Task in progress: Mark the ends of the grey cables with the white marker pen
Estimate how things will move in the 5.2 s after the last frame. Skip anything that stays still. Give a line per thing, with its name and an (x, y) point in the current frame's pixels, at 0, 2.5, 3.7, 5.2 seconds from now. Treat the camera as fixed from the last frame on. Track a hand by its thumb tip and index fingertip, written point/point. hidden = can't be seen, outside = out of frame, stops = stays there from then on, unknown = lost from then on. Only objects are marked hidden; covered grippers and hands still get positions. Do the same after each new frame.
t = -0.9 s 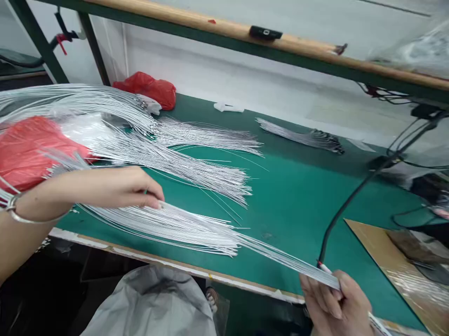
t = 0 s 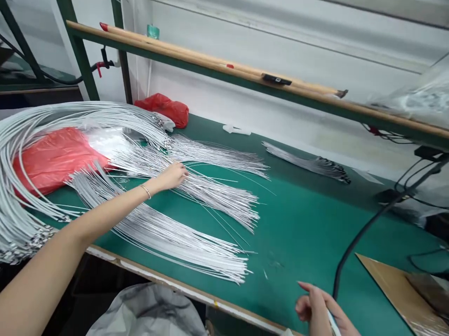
white marker pen with red end: (333, 324) hidden outside outside
bunch of grey cables: hidden (236, 286) (258, 289) (256, 293)
left hand: (188, 180)/(188, 181) (236, 298)/(227, 298) (254, 299)/(248, 296) (265, 306)/(251, 301)

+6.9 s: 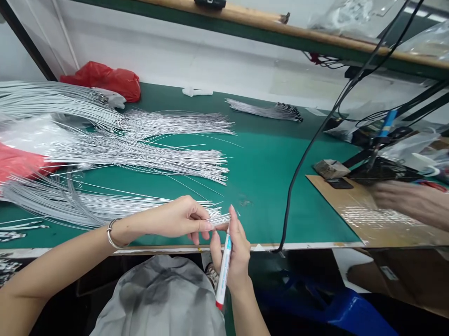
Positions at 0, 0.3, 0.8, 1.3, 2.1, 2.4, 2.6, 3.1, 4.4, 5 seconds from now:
white marker pen with red end: (224, 266) (216, 269) (251, 273) (260, 268) (242, 278) (234, 277) (253, 281) (272, 259) (268, 262) (267, 263)
bunch of grey cables: (214, 221) (211, 222) (217, 235) (222, 227) (229, 220) (228, 219) (229, 220) (224, 232) stops
left hand: (218, 230)/(210, 243) (214, 229)/(207, 243) (214, 238)/(206, 252) (222, 230)/(211, 243) (237, 223)/(227, 237) (235, 223)/(224, 236) (232, 224)/(221, 236) (224, 235)/(217, 242) stops
right hand: (215, 232)/(234, 208) (209, 235)/(224, 211) (222, 235)/(222, 245) (233, 227)/(225, 225) (230, 234)/(237, 213) (227, 234)/(237, 212) (243, 235)/(241, 215) (247, 229)/(241, 239) (240, 233)/(236, 247) (239, 235)/(234, 248)

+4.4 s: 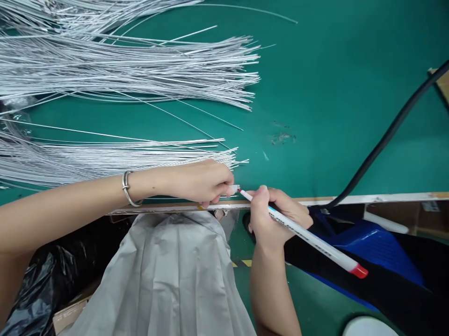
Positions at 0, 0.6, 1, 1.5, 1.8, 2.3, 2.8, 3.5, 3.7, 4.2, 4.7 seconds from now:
white marker pen with red end: (305, 234) (303, 234) (336, 244) (322, 272) hidden hidden hidden outside outside (378, 297) (305, 201)
bunch of grey cables: (233, 189) (232, 189) (233, 187) hidden hidden hidden outside (73, 62) hidden hidden hidden
few loose grey cables: hidden hidden hidden hidden hidden hidden hidden (156, 117) (167, 124) (193, 115) (180, 101)
right hand: (260, 188)/(249, 205) (257, 191)/(246, 207) (319, 197)/(290, 187) (260, 187)/(271, 148) unknown

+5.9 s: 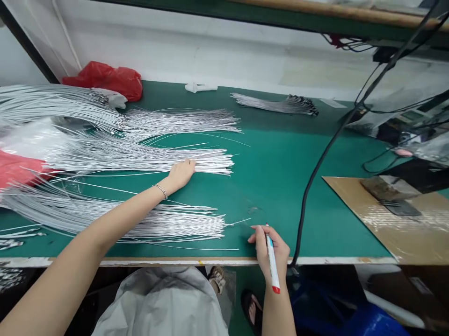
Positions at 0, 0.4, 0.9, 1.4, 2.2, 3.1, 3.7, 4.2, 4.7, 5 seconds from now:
white marker pen with red end: (272, 260) (276, 264) (276, 264) (277, 264) (282, 265) (246, 256) (321, 246) (273, 251) (264, 269) (259, 264)
bunch of grey cables: hidden hidden hidden (168, 212) (161, 221) (201, 218) (209, 225) (213, 223) (221, 217) (218, 227)
left hand: (195, 171)/(192, 169) (188, 190)/(184, 188) (162, 212)/(159, 217) (164, 213)/(159, 215) (156, 225)/(151, 232) (195, 222)/(186, 230) (202, 226)/(196, 234) (211, 225)/(201, 231) (219, 223)/(208, 232) (217, 236)/(201, 240)
right hand: (257, 228)/(251, 231) (260, 229)/(254, 232) (259, 230)/(254, 233) (259, 230)/(255, 232) (269, 231)/(263, 232) (236, 215)/(225, 213) (296, 196)/(253, 182) (243, 201)/(223, 185) (228, 225)/(231, 233) (221, 222)/(227, 239)

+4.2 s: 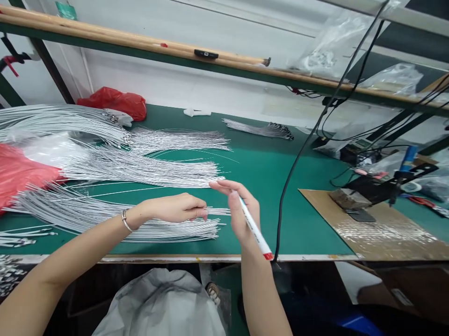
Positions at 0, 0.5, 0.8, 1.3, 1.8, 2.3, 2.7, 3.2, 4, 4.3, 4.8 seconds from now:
white marker pen with red end: (251, 223) (248, 246) (245, 243) (247, 241) (247, 240) (247, 240) (244, 238) (245, 238) (252, 247) (241, 247) (248, 247)
left hand: (210, 215)/(201, 223) (216, 211)/(208, 221) (214, 224)/(202, 230) (215, 218)/(214, 221) (214, 218)/(214, 225) (212, 217)/(208, 226) (212, 218)/(209, 226) (213, 217)/(211, 224) (214, 214)/(206, 223) (217, 213)/(210, 221) (218, 212)/(215, 222)
right hand: (232, 191)/(219, 184) (222, 215)/(225, 224) (217, 213)/(222, 229) (217, 211)/(222, 231) (218, 209)/(222, 233) (217, 210)/(221, 232) (215, 208)/(221, 232) (214, 207)/(219, 229) (243, 209)/(240, 193) (233, 212)/(232, 191) (228, 214)/(226, 203)

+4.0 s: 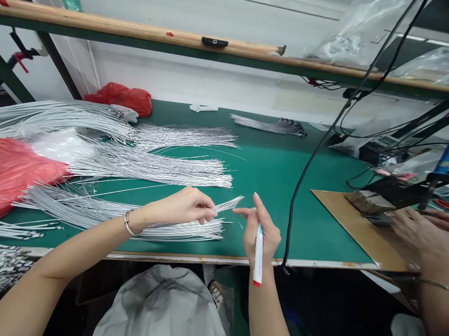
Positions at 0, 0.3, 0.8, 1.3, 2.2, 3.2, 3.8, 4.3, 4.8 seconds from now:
white marker pen with red end: (259, 252) (247, 252) (255, 251) (258, 247) (243, 259) (256, 261) (238, 277) (281, 268) (263, 263)
bunch of grey cables: (221, 207) (222, 207) (222, 209) (219, 221) (220, 211) (219, 228) (223, 222) (221, 246) (221, 245)
left hand: (218, 215)/(210, 224) (222, 215)/(214, 222) (223, 214)/(219, 223) (219, 227)/(217, 233) (219, 216)/(216, 226) (225, 239)/(213, 242) (221, 226)/(215, 238) (221, 248)/(211, 256) (220, 251)/(213, 255)
right hand: (250, 211)/(247, 193) (238, 214)/(238, 191) (233, 215)/(231, 204) (223, 213)/(231, 236) (230, 219)/(228, 200) (227, 224)/(231, 244) (228, 233)/(228, 211) (257, 237)/(250, 240) (236, 238)/(236, 255)

